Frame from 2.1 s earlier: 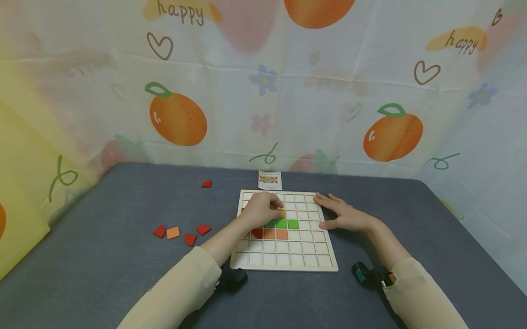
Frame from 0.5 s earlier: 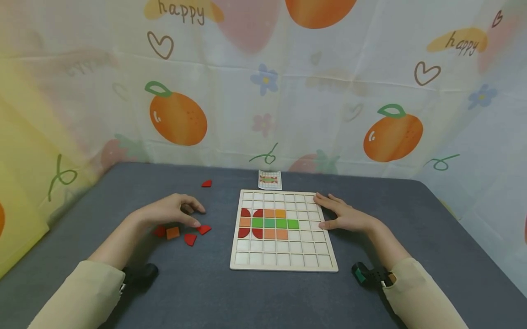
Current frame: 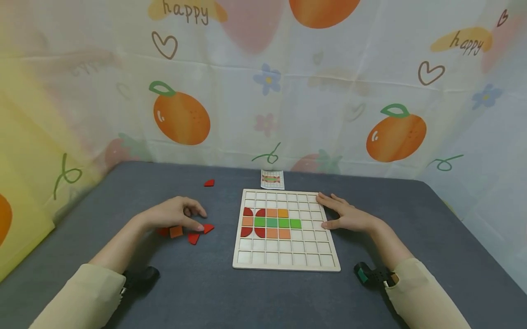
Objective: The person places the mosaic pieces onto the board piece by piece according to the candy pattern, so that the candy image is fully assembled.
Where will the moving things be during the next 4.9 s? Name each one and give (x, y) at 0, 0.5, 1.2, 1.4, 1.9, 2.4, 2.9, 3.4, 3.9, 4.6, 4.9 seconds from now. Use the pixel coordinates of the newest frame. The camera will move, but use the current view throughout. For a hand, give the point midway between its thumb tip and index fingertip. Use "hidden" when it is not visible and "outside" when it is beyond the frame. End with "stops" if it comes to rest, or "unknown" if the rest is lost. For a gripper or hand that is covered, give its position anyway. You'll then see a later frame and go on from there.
red quarter-circle tile: (208, 228) (209, 226) (211, 226) (213, 224) (231, 207) (263, 211) (289, 207) (294, 213) stops
left hand: (202, 222) (206, 228) (209, 228) (211, 226) (231, 210) (260, 209) (285, 204) (292, 209) (293, 212) (292, 208) (293, 206)

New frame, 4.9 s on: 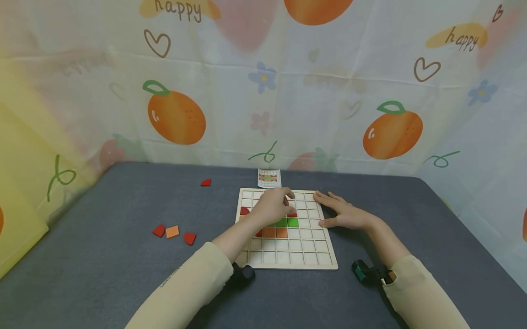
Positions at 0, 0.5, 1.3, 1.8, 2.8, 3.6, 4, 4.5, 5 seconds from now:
red quarter-circle tile: (206, 183) (206, 183) (206, 183) (207, 182) (205, 184) (215, 176) (240, 180) (281, 204) (295, 227)
left hand: (290, 205) (266, 205) (203, 180) (202, 178) (203, 184) (214, 176) (239, 181) (279, 205) (296, 222)

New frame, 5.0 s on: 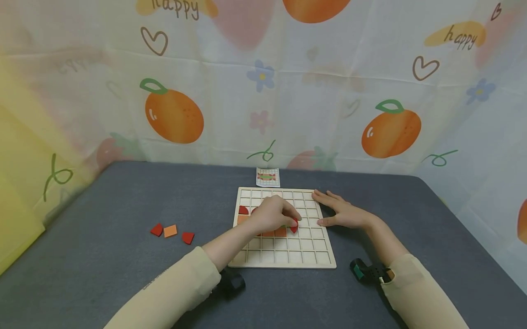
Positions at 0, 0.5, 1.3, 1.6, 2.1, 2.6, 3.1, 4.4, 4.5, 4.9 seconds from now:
orange square tile: (170, 231) (170, 231) (170, 231) (170, 231) (170, 231) (170, 231) (170, 231) (174, 224) (175, 222) (189, 217)
left hand: (294, 222) (294, 225) (294, 228) (293, 229) (279, 209) (221, 215) (168, 226) (171, 223) (173, 222) (190, 215)

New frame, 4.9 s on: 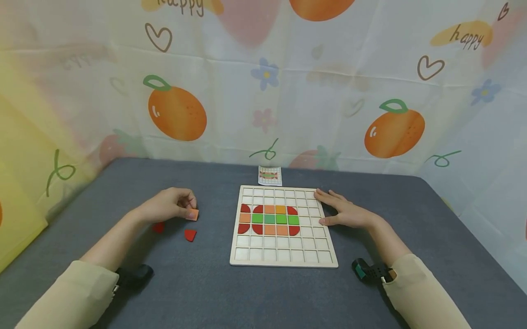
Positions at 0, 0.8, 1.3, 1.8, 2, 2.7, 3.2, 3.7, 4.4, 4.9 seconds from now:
orange square tile: (192, 215) (240, 212) (275, 218) (301, 216) (304, 217) stops
left hand: (192, 213) (240, 211) (271, 216) (297, 213) (301, 213) (302, 218) (302, 217) (287, 208) (250, 205) (215, 217)

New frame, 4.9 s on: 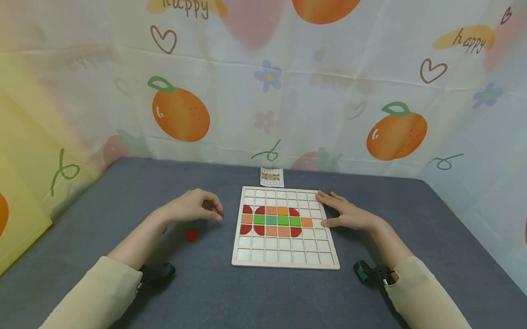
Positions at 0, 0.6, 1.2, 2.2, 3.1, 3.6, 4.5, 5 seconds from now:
red quarter-circle tile: (192, 235) (192, 235) (194, 234) (203, 223) (250, 208) (283, 212) (307, 208) (307, 211)
left hand: (217, 217) (193, 236) (192, 236) (201, 225) (250, 212) (280, 211) (303, 205) (303, 208)

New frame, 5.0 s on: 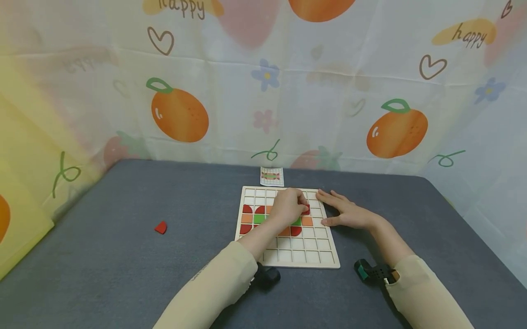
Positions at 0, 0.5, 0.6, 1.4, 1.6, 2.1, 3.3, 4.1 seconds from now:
left hand: (303, 207) (302, 210) (302, 210) (285, 195) (253, 191) (194, 204) (158, 226) (161, 226)

